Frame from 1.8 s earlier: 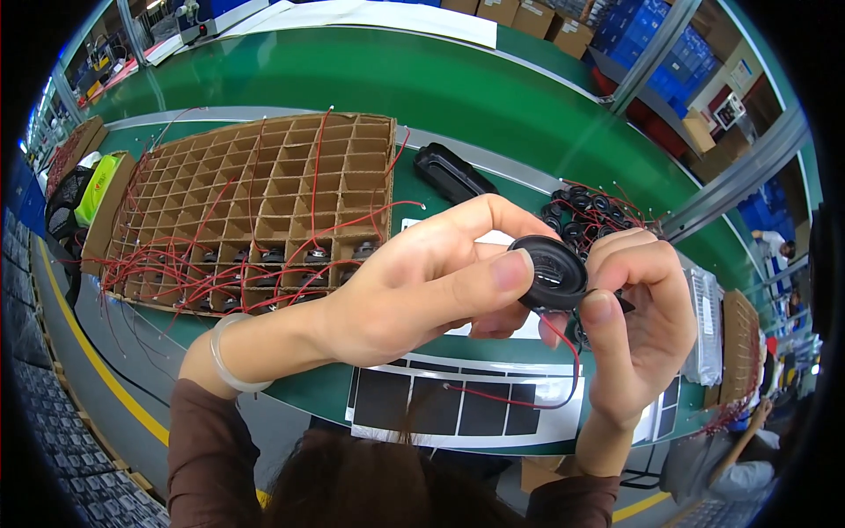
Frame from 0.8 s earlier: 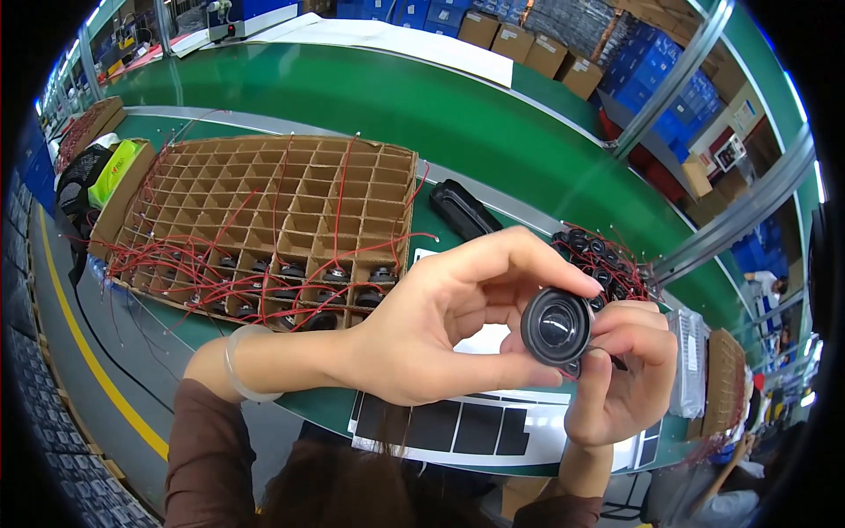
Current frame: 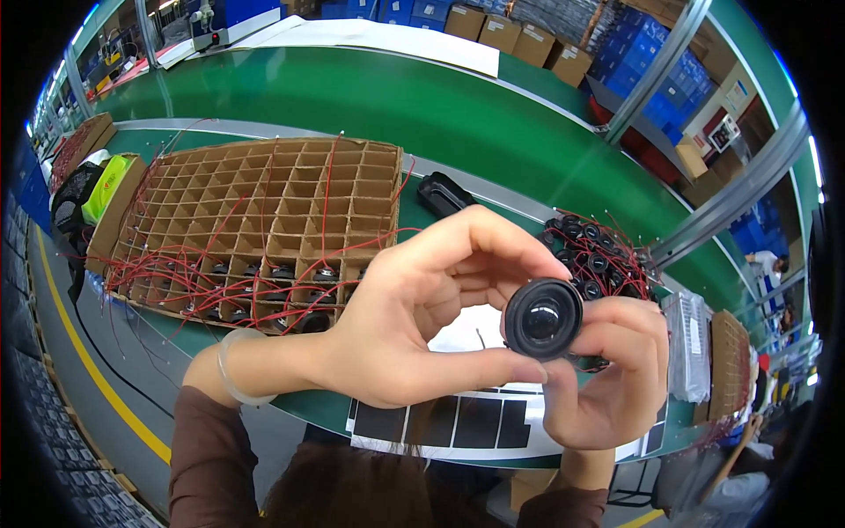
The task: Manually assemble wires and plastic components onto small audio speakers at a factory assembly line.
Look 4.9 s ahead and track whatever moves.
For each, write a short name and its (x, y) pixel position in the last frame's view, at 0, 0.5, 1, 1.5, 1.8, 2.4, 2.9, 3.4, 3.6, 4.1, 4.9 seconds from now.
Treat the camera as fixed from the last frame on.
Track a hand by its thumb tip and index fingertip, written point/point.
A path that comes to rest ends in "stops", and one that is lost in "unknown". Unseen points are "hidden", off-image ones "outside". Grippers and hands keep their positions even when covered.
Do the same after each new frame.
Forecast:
round black speaker with red wire: (543, 319) (524, 259) (527, 259) (539, 291) (527, 252) (544, 293) (555, 295) (532, 282) (534, 284) (529, 275) (537, 307)
thin black foam strip: (587, 329) (576, 317) (561, 321) (570, 320) (559, 307) (568, 326) (582, 318) (561, 320) (563, 319) (563, 313) (570, 338)
left hand: (517, 381)/(543, 261) (511, 315)/(521, 193) (530, 285)/(532, 213) (544, 298)/(541, 254) (532, 256)/(528, 220) (542, 288)/(548, 264) (535, 261)/(551, 256) (522, 316)/(529, 237) (527, 319)/(533, 228) (518, 320)/(520, 208) (532, 355)/(535, 234)
right hand: (520, 356)/(570, 339) (527, 349)/(599, 286) (550, 352)/(590, 339) (598, 317)/(600, 306) (582, 339)/(593, 325) (599, 323)/(595, 316) (587, 311)/(593, 306) (538, 323)/(564, 318) (561, 321)/(579, 301) (555, 329)/(584, 309) (572, 343)/(594, 329)

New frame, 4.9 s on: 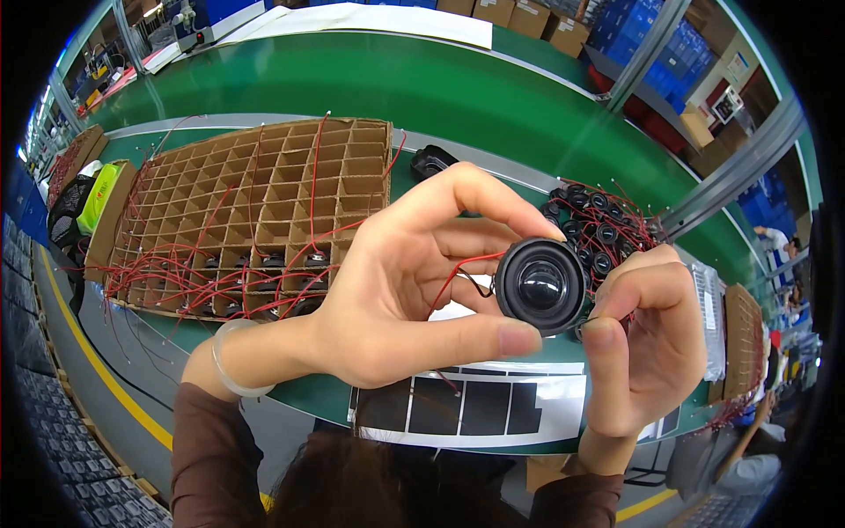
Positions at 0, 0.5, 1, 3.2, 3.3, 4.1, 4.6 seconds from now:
round black speaker with red wire: (540, 285) (550, 335) (550, 320) (545, 300) (546, 300) (554, 322) (558, 310)
thin black foam strip: (581, 321) (586, 376) hidden hidden hidden hidden hidden
left hand: (535, 343)/(534, 198) (523, 407)/(554, 233) (525, 392)/(548, 225) (528, 350)/(532, 232) (526, 353)/(531, 229) (511, 379)/(546, 261) (527, 369)/(547, 234)
right hand: (583, 326)/(608, 309) (629, 301)/(636, 284) (615, 337)/(628, 310) (552, 324)/(566, 268) (554, 318)/(563, 266) (632, 295)/(566, 254) (543, 385)/(563, 266)

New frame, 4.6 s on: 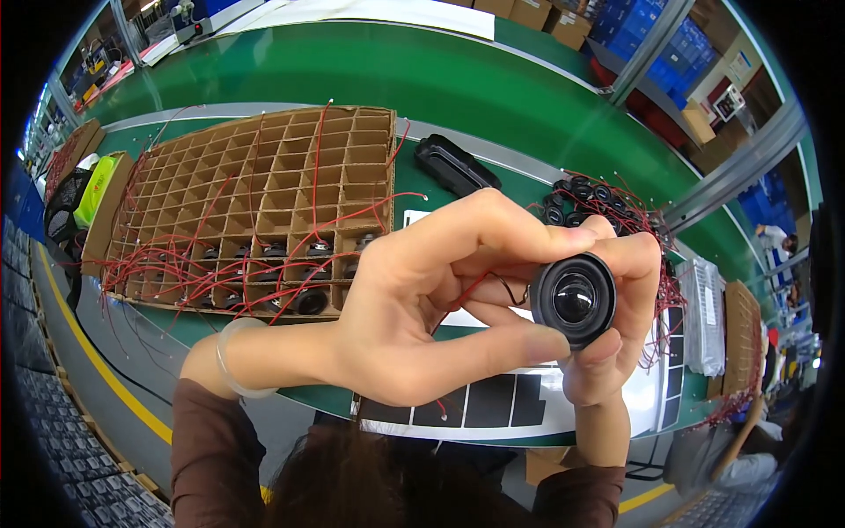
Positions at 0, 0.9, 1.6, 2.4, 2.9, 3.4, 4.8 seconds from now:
round black speaker with red wire: (573, 298) (563, 319) (572, 351) (560, 320) (557, 316) (561, 300) (552, 285)
left hand: (542, 358)/(562, 221) (538, 400)/(577, 236) (532, 411)/(567, 244) (525, 376)/(561, 255) (521, 374)/(565, 266) (557, 320)/(561, 264) (533, 346)/(557, 252)
right hand: (558, 374)/(577, 254) (569, 397)/(579, 255) (630, 307)/(599, 289) (609, 306)/(561, 254) (579, 355)/(565, 257) (568, 330)/(595, 202) (586, 299)/(584, 224)

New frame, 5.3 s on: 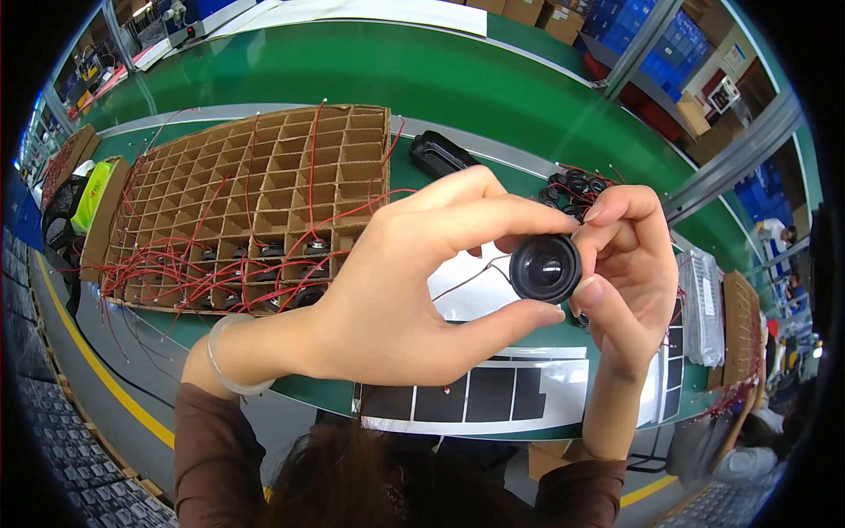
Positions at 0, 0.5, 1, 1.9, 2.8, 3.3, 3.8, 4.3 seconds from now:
round black speaker with red wire: (545, 267) (552, 282) (563, 333) (506, 451) (495, 446) (555, 355) (554, 307) (553, 308)
small black foam pad: hidden hidden hidden hidden (557, 385) (623, 360) (600, 339) (590, 322)
left hand: (522, 313)/(560, 222) (532, 276)/(562, 245) (536, 354)/(571, 284) (493, 458)/(523, 442) (488, 457)/(516, 439) (532, 380)/(571, 320) (516, 343)/(559, 252) (514, 355)/(556, 252)
right hand: (569, 288)/(591, 207) (674, 234)/(640, 192) (615, 370)/(631, 303) (558, 390)/(559, 380) (562, 390)/(564, 387) (634, 359)/(637, 345) (624, 333)/(627, 316) (608, 332)/(611, 311)

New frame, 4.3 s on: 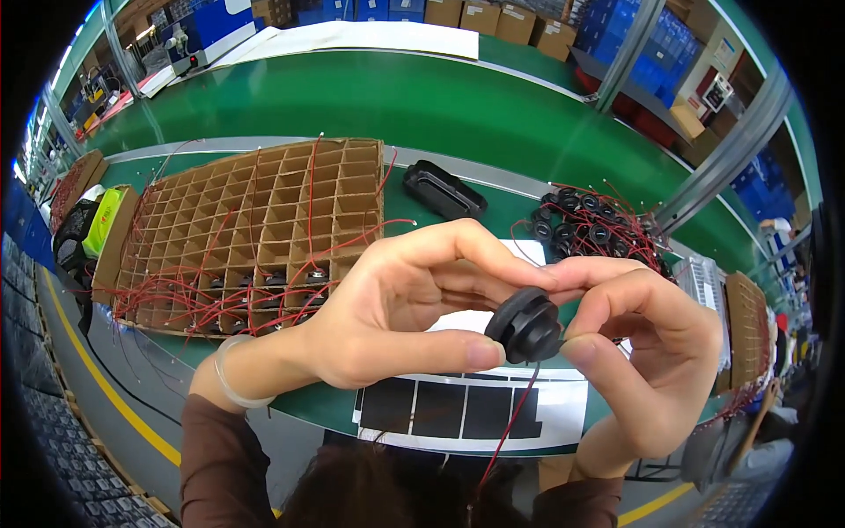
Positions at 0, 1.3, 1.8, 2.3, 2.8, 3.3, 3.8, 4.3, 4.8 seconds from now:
round black speaker with red wire: (524, 326) (534, 340) (527, 247) (115, 179) (120, 219) (48, 200) (133, 233) (131, 240) (131, 231)
left hand: (487, 370)/(527, 274) (499, 389)/(538, 279) (505, 300)/(505, 212) (111, 172)/(109, 177) (125, 223)/(117, 215) (54, 203)/(39, 191) (137, 259)/(149, 230) (138, 250)/(129, 227) (131, 249)/(133, 226)
right hand: (579, 347)/(582, 327) (603, 323)/(609, 299) (569, 272)/(550, 203) (566, 258)/(548, 206) (528, 271)/(512, 232) (515, 274)/(500, 242) (497, 285)/(485, 256) (503, 266)/(493, 242) (505, 260)/(500, 239)

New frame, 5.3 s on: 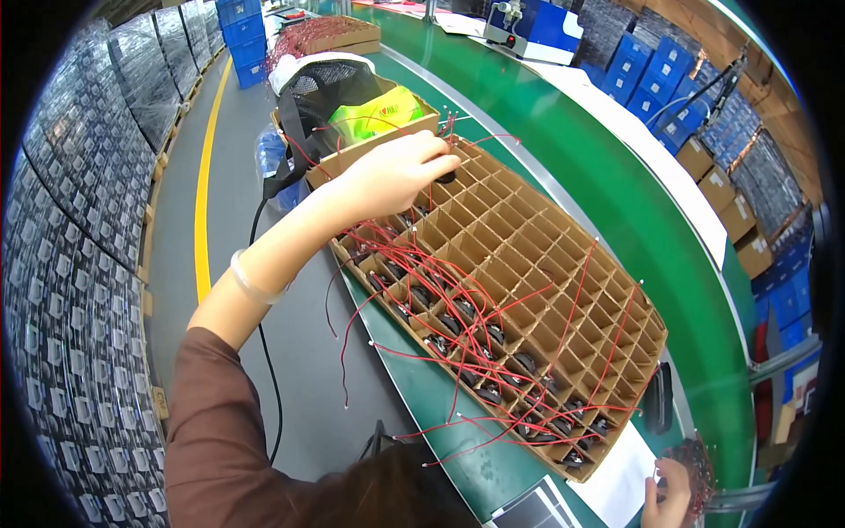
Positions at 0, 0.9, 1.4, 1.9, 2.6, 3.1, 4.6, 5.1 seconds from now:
backing sheet with black foam pads: (531, 512) (531, 512) (531, 512) (531, 512) outside outside outside outside
left hand: (421, 176)/(452, 162) (421, 191)/(436, 187) (436, 186)/(445, 191) (618, 281)/(631, 269) outside outside outside outside
right hand: (656, 479)/(664, 463) (650, 489)/(659, 470) (649, 498)/(658, 480) (696, 494)/(706, 479) outside outside (616, 509)/(631, 492) unknown

